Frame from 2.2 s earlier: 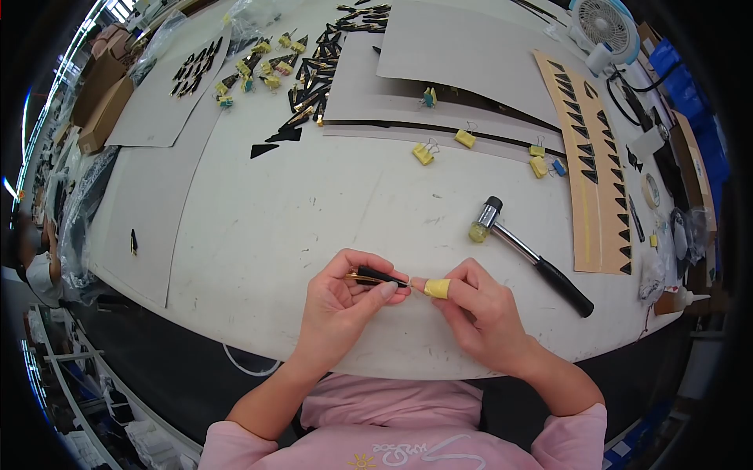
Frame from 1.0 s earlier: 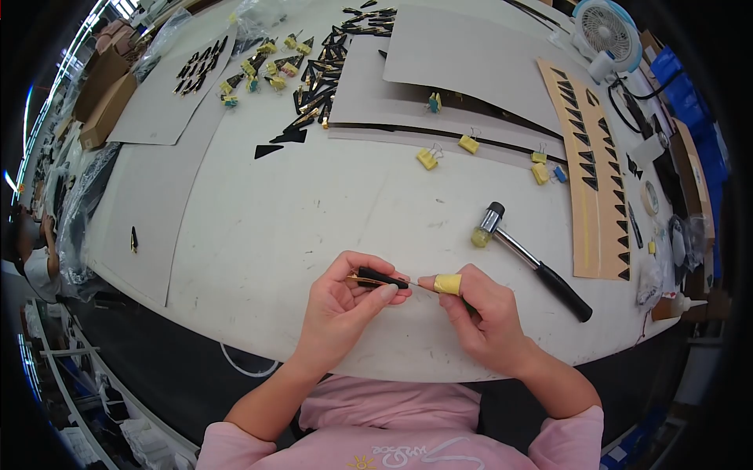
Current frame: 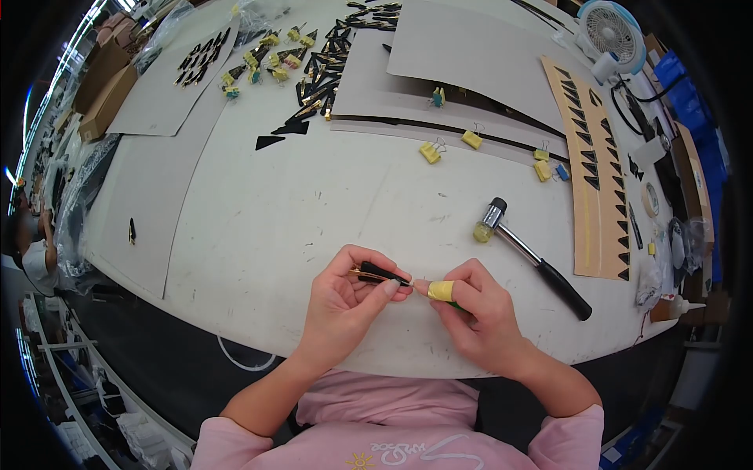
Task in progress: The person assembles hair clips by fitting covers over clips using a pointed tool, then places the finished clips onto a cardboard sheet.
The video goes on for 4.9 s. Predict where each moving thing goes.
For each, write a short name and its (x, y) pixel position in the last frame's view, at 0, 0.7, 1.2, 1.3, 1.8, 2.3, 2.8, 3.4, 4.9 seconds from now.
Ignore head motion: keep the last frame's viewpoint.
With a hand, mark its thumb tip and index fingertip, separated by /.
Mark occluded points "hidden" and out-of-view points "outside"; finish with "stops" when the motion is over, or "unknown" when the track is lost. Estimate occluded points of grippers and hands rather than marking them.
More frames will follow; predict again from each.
black and gold hair clip: (379, 274) (378, 272) (379, 273) (378, 273) (377, 273) (376, 271) (378, 272) (378, 273) (400, 276)
green-handled awl: (451, 302) (458, 295) (449, 302) (448, 302) (450, 300) (454, 296) (454, 302) (456, 301) (453, 258)
right hand: (439, 303)/(433, 291) (451, 292)/(433, 275) (443, 300)/(436, 291) (443, 300)/(439, 294) (441, 301)/(426, 283) (444, 297)/(427, 279) (443, 302)/(435, 290) (443, 296)/(427, 281) (437, 269)/(414, 258)

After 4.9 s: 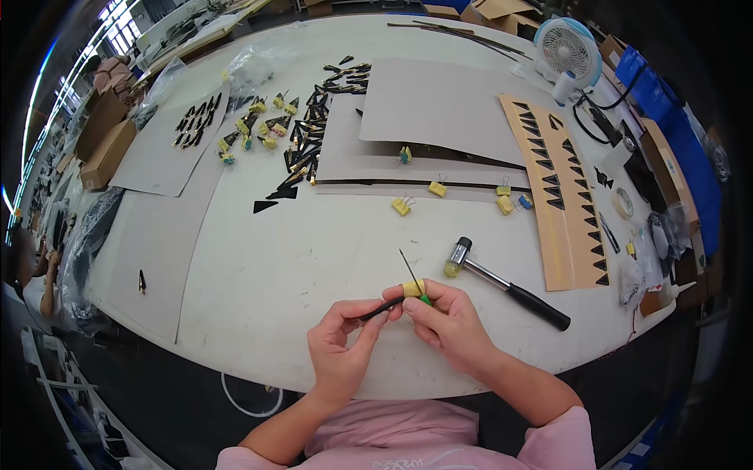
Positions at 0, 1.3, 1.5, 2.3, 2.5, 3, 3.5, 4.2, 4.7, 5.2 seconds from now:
black and gold hair clip: (379, 310) (382, 315) (382, 316) (376, 320) (378, 313) (377, 316) (381, 322) (370, 322) stops
green-handled awl: (420, 291) (416, 302) (414, 304) (405, 314) (411, 307) (406, 316) (412, 313) (414, 331) (420, 328) (424, 322)
right hand: (406, 302)/(389, 295) (393, 315)/(393, 301) (392, 315)/(391, 302) (387, 323)/(396, 320) (389, 320)/(395, 312) (386, 325)/(388, 314) (395, 320)/(394, 311) (409, 332)/(389, 312) (410, 328)/(390, 311) (413, 328)/(397, 309)

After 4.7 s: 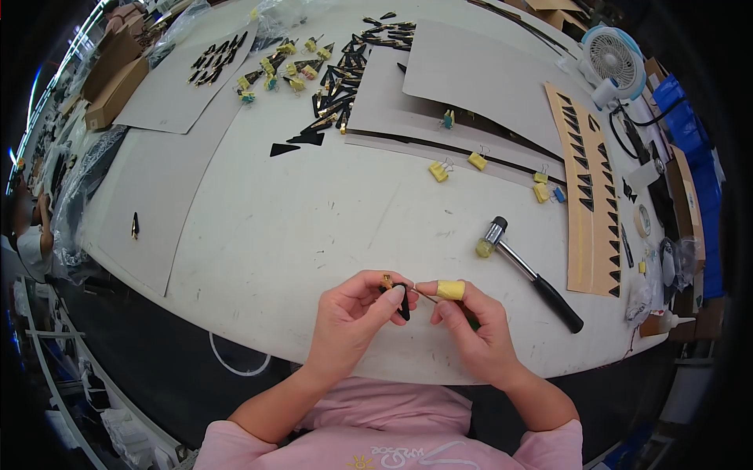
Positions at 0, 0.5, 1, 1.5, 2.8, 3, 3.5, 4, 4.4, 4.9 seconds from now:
black and gold hair clip: (399, 297) (398, 298) (400, 300) (401, 301) (400, 307) (409, 311) (419, 342) (420, 325) (414, 300) (410, 288)
green-handled awl: (452, 310) (458, 304) (455, 314) (454, 315) (457, 327) (461, 323) (472, 332) (472, 310) (454, 304) (448, 288)
left hand: (398, 293)/(408, 282) (398, 294)/(408, 283) (400, 296)/(409, 283) (401, 298)/(410, 285) (400, 301)/(411, 291) (405, 308)/(418, 292) (414, 348)/(410, 325) (413, 331)/(409, 312) (406, 301)/(407, 288) (401, 299)/(404, 284)
right hand: (440, 308)/(422, 287) (444, 308)/(432, 286) (439, 313)/(428, 290) (441, 314)/(426, 294) (440, 323)/(424, 299) (451, 322)/(432, 297) (439, 341)/(430, 322) (431, 319)/(427, 307) (425, 301)/(423, 289) (425, 295)/(423, 286)

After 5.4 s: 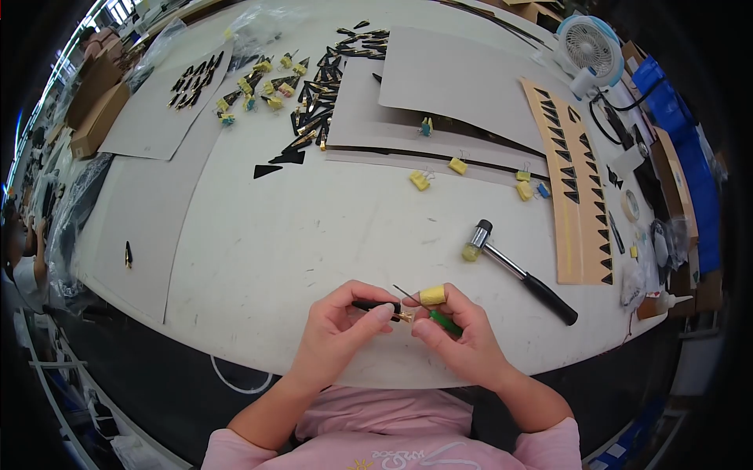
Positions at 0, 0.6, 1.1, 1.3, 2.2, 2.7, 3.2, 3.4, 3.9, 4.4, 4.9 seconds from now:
black and gold hair clip: (381, 309) (380, 308) (381, 310) (378, 307) (377, 320) stops
left hand: (387, 308)/(391, 294) (388, 316)/(394, 300) (391, 316)/(396, 302) (386, 311)/(395, 300) (389, 313)/(393, 317) (391, 322)/(390, 327) (389, 318)/(387, 328) stops
right hand: (418, 321)/(415, 309) (435, 322)/(417, 305) (441, 322)/(416, 306) (437, 319)/(417, 302) (439, 312)/(430, 299) (438, 310)/(442, 304) (432, 320)/(445, 312) (432, 317)/(446, 307) (432, 317)/(446, 307) (430, 312)/(446, 300) (433, 319)/(450, 310)

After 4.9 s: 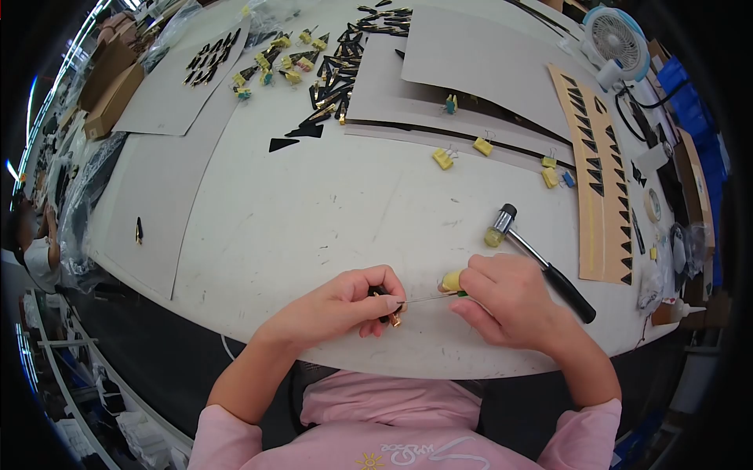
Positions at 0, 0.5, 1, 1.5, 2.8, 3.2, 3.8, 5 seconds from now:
black and gold hair clip: (387, 305) (392, 282) stops
left hand: (402, 300)/(400, 307) (394, 280)/(401, 270) (397, 281)/(401, 272) stops
right hand: (451, 306)/(469, 298) (449, 291)/(436, 282) (449, 295)/(428, 275) (455, 294)/(428, 275) (447, 300)/(423, 278) (451, 292)/(424, 276) stops

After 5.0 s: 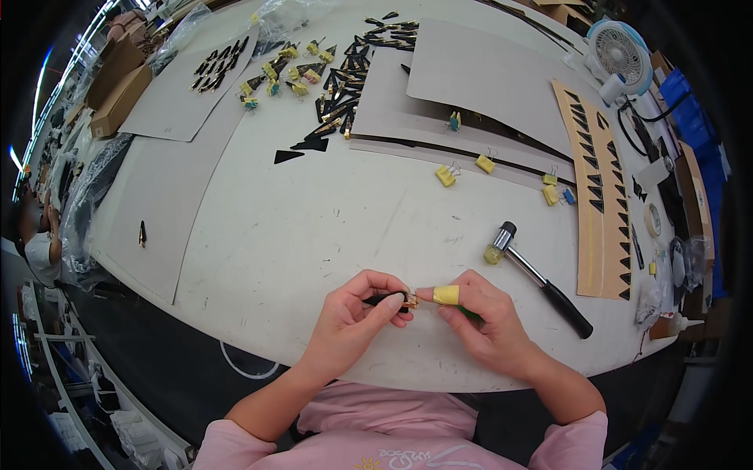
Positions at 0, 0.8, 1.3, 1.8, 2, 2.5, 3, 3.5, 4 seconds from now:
black and gold hair clip: (391, 301) (391, 305) (367, 306) (373, 281) (379, 282) (391, 296) (387, 291) (391, 285) (397, 287)
green-handled awl: (456, 308) (462, 304) (418, 304) (424, 281) (425, 281) (426, 293) (423, 294) (429, 290) (434, 280)
left hand: (398, 299)/(404, 288) (399, 302)/(405, 293) (382, 295)/(384, 289) (370, 293)/(374, 271) (379, 295)/(387, 272) (384, 293)/(394, 280) (378, 287)/(386, 273) (386, 294)/(398, 275) (393, 306)/(394, 291)
right hand: (449, 309)/(424, 294) (454, 304)/(436, 289) (393, 313)/(401, 295) (396, 299)/(403, 280) (399, 298)/(405, 280) (399, 302)/(404, 298) (394, 304)/(400, 300) (399, 304)/(406, 294) (408, 291)/(403, 280)

